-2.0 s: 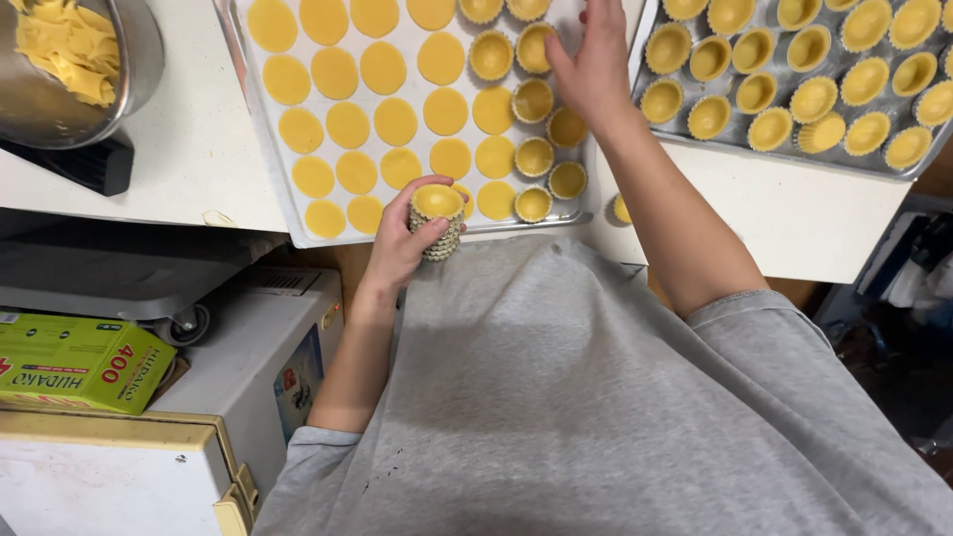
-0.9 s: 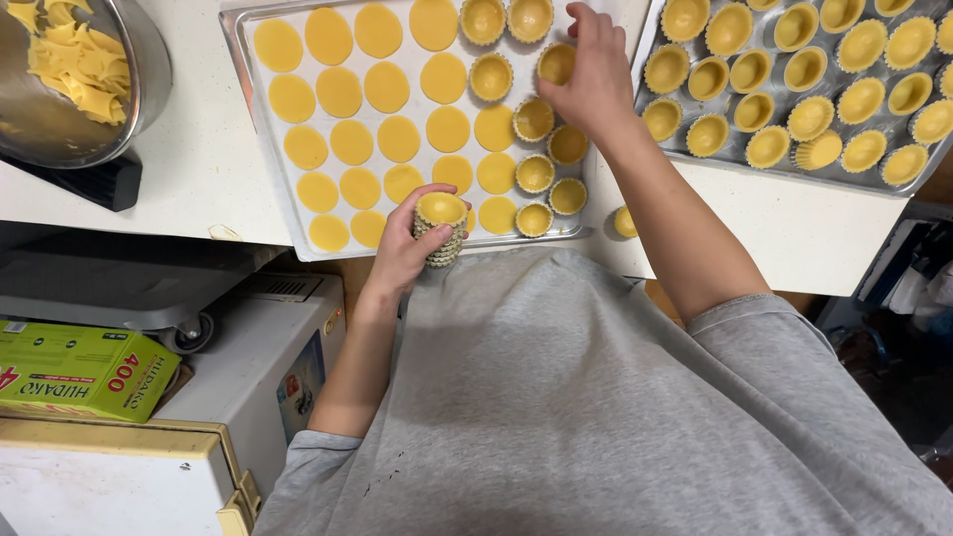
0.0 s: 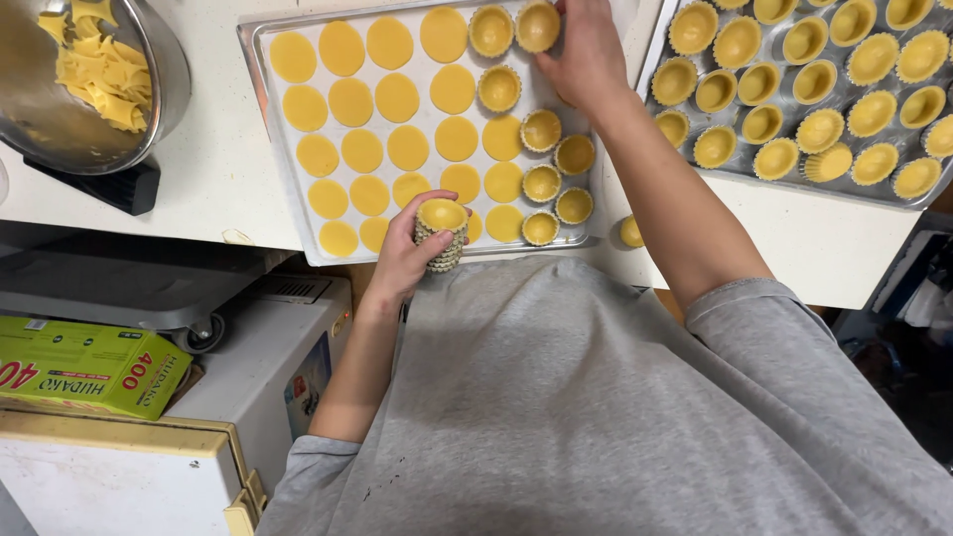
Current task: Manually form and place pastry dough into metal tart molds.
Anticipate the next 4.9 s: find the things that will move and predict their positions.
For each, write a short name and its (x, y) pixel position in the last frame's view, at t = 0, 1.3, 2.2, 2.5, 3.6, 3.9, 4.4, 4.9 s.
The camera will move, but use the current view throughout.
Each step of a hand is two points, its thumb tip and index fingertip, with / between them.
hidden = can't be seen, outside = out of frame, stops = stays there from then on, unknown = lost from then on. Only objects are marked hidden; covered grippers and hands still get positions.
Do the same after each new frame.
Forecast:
stack of fluted tart molds: (441, 234) (442, 235) (442, 231) (442, 232) (453, 224) (491, 229) (475, 232) (468, 239)
dough-lined tart mold: hidden (567, 81) (563, 94) (562, 98) stops
dough-lined tart mold: hidden hidden hidden hidden hidden (509, 218) (524, 170) (536, 80)
left hand: (452, 234)/(454, 197) (454, 234)/(456, 199) (454, 231)/(456, 197) (452, 231)/(455, 197) (465, 222)/(458, 187) (508, 237)/(511, 204) (492, 237)/(496, 207) (482, 239)/(487, 211)
right hand: (538, 52)/(558, 6) (557, 98)/(566, 46) (539, 134)/(538, 81) (551, 101)/(550, 76) (518, 173)/(514, 115) (515, 253)/(486, 196) (522, 200)/(516, 150) (528, 112)/(534, 48)

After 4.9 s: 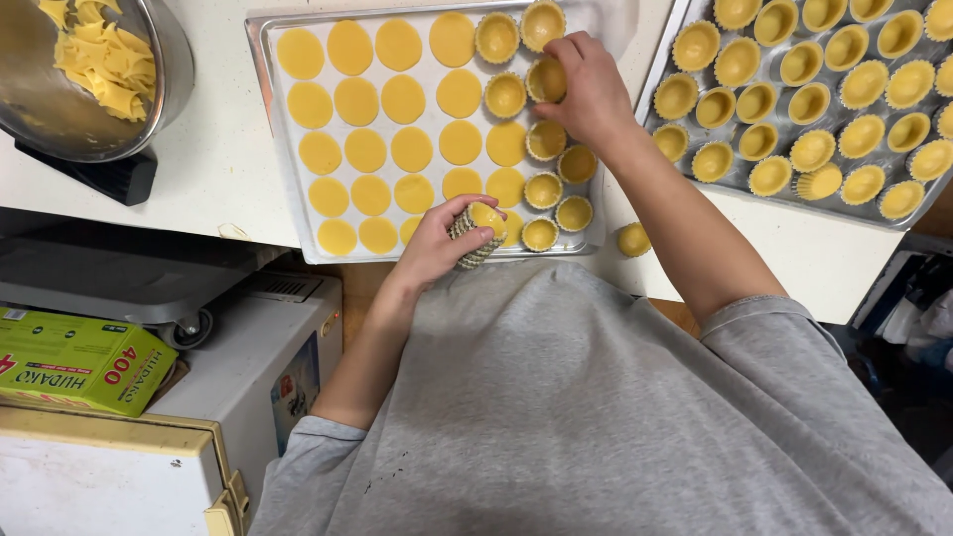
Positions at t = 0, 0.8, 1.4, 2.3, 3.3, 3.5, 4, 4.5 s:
stack of fluted tart molds: (476, 234) (481, 232) (486, 230) (467, 233) (404, 225) (398, 219) (405, 213) (409, 212)
dough-lined tart mold: (542, 25) (542, 25) (542, 25) (542, 25) (521, 33) (527, 23) (520, 29) (520, 29)
left hand: (491, 234)/(496, 207) (496, 231)/(501, 204) (499, 232)/(506, 202) (481, 232)/(485, 202) (415, 224)/(421, 195) (409, 218)/(417, 191) (415, 211)/(424, 185) (420, 209)/(427, 183)
right hand: (538, 112)/(548, 49) (580, 53)/(581, 8) (572, 54)/(569, 11) (516, 117)/(508, 63) (518, 64)/(503, 6) (550, 41)/outside (565, 64)/(575, 7) (554, 84)/(551, 42)

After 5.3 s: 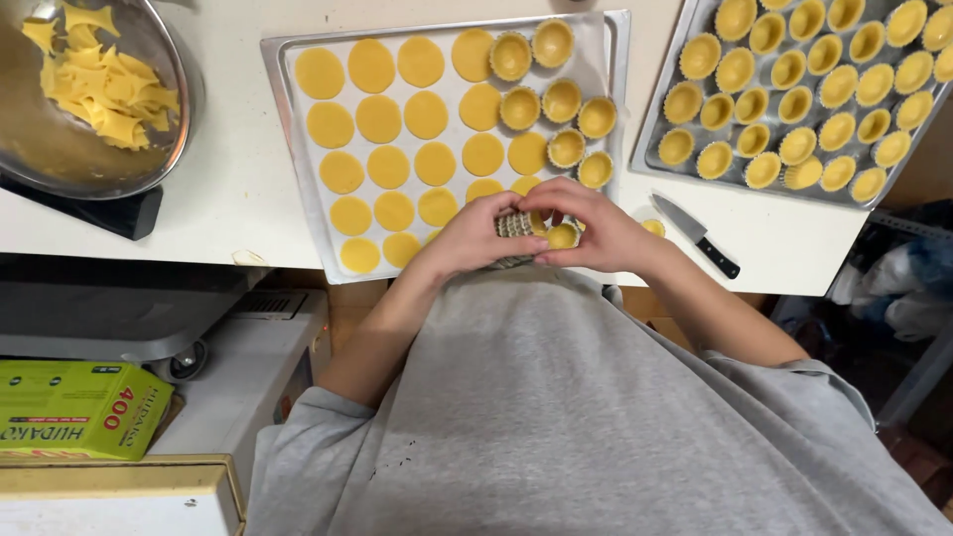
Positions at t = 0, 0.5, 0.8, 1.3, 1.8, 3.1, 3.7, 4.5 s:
stack of fluted tart molds: (517, 231) (520, 229) (506, 226) (501, 231) (497, 227) (493, 240) stops
dough-lined tart mold: hidden (547, 229) (560, 147) (594, 66) (590, 59) (592, 54) (591, 59) (596, 63)
left hand: (541, 243)/(539, 212) (540, 250)/(539, 219) (526, 239)/(528, 207) (521, 248)/(524, 216) (518, 243)/(521, 211) (512, 250)/(516, 218) stops
right hand: (539, 270)/(518, 209) (551, 258)/(531, 214) (563, 169)/(553, 130) (589, 94)/(593, 33) (597, 96)/(613, 34) (569, 97)/(582, 62) (572, 92)/(585, 60) (578, 95)/(594, 72)

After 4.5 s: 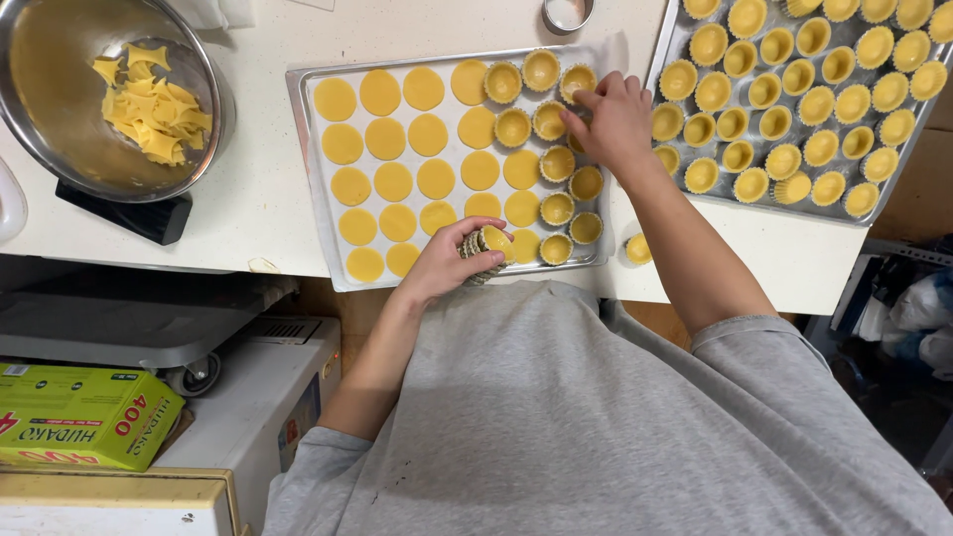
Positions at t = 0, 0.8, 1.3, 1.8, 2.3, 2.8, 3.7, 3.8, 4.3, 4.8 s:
stack of fluted tart molds: (484, 247) (484, 248) (484, 249) (483, 249) (483, 250) (482, 248) (477, 263) (491, 268) (572, 300) (653, 334)
dough-lined tart mold: (637, 249) (637, 249) (637, 249) (637, 249) (637, 249) (637, 249) (637, 249) (637, 249) (653, 269) (690, 337)
left hand: (501, 256)/(505, 226) (501, 256)/(505, 227) (501, 257)/(506, 229) (500, 257)/(505, 229) (500, 258)/(505, 229) (499, 258)/(504, 229) (487, 264)/(497, 238) (503, 269)/(514, 244) (584, 316)/(597, 283) (670, 358)/(675, 318)
right hand: (564, 115)/(579, 94) (559, 119)/(568, 100) (564, 111)/(573, 95) (564, 122)/(573, 105) (567, 121)/(575, 106) (536, 161)/(546, 133) (636, 257)/(649, 269) (629, 263)/(657, 249) (636, 289)/(660, 259) (693, 369)/(693, 315)

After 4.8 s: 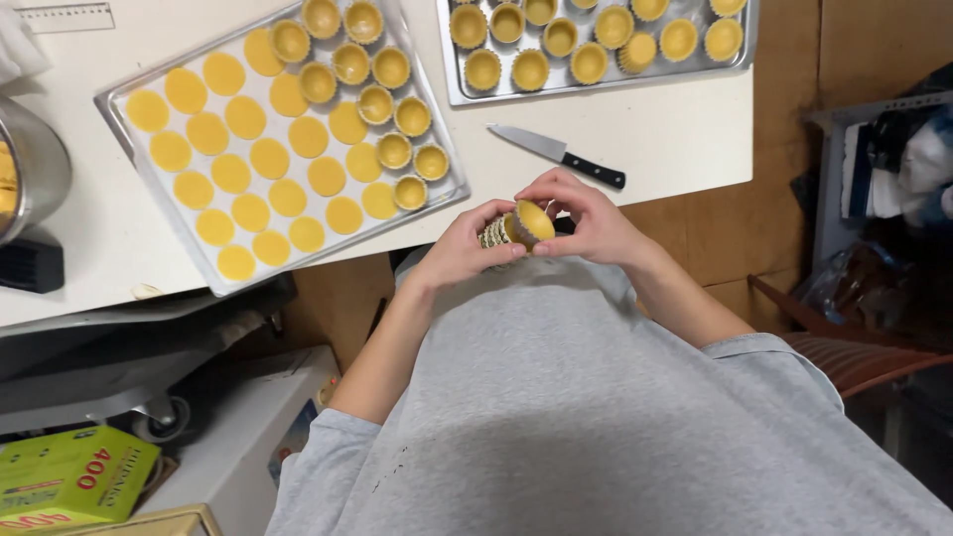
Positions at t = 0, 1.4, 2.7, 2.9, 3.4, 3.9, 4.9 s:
stack of fluted tart molds: (502, 234) (493, 226) (393, 226) (402, 213) (472, 189) (494, 193) (448, 191)
dough-lined tart mold: (532, 223) (512, 221) (401, 225) hidden hidden hidden hidden
left hand: (522, 252)/(525, 213) (516, 261)/(507, 194) (402, 252)/(402, 172) (415, 214)/(417, 158) (451, 153)/(478, 150) (471, 166)/(476, 145) (338, 230)/(336, 195)
right hand: (537, 253)/(521, 197) (519, 259)/(497, 197) (401, 279)/(380, 185) (382, 275)/(377, 164) (448, 222)/(444, 141) (483, 226)/(464, 151) (443, 175)/(429, 176)

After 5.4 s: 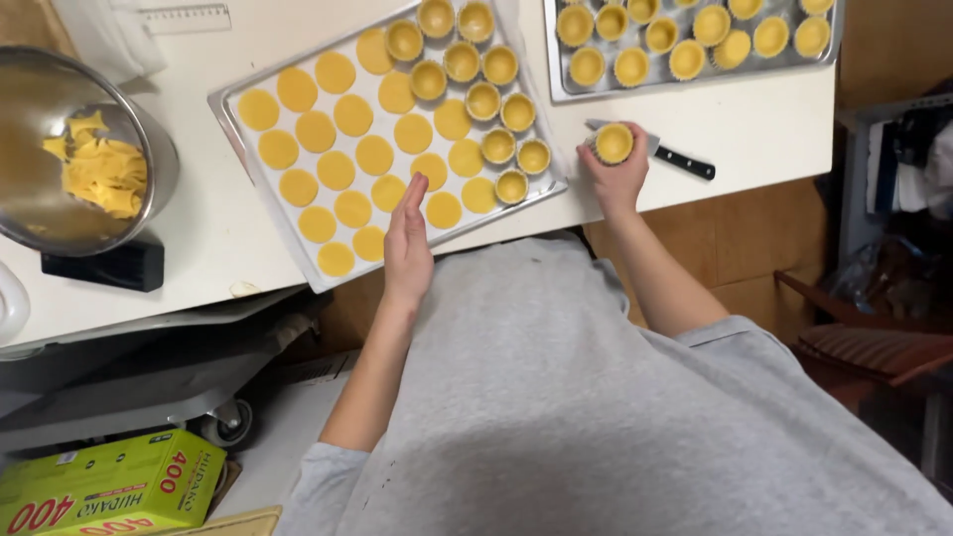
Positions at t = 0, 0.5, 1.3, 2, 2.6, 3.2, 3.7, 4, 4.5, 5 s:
stack of fluted tart molds: (612, 146) (591, 154) stops
yellow dough scraps: (101, 170) (101, 170) (101, 170) (101, 170) (101, 170) (73, 169) (138, 162) (124, 156) (42, 170) (45, 172)
left hand: (414, 205)/(422, 178) (412, 208)/(412, 186) (458, 213)/(463, 205) (519, 200)/(507, 187) (285, 234)/(291, 224) (134, 172)/(43, 157) (167, 146)/(122, 135) (125, 148)/(87, 128) (70, 177)/(55, 152) (22, 153)/(66, 147)
right hand: (580, 147)/(618, 127) (588, 162)/(633, 125) (682, 168)/(685, 159) (689, 172)/(688, 161) outside outside (279, 153)/(276, 131) (143, 157)/(145, 139) (52, 155)/(72, 170) (37, 169)/(46, 157)

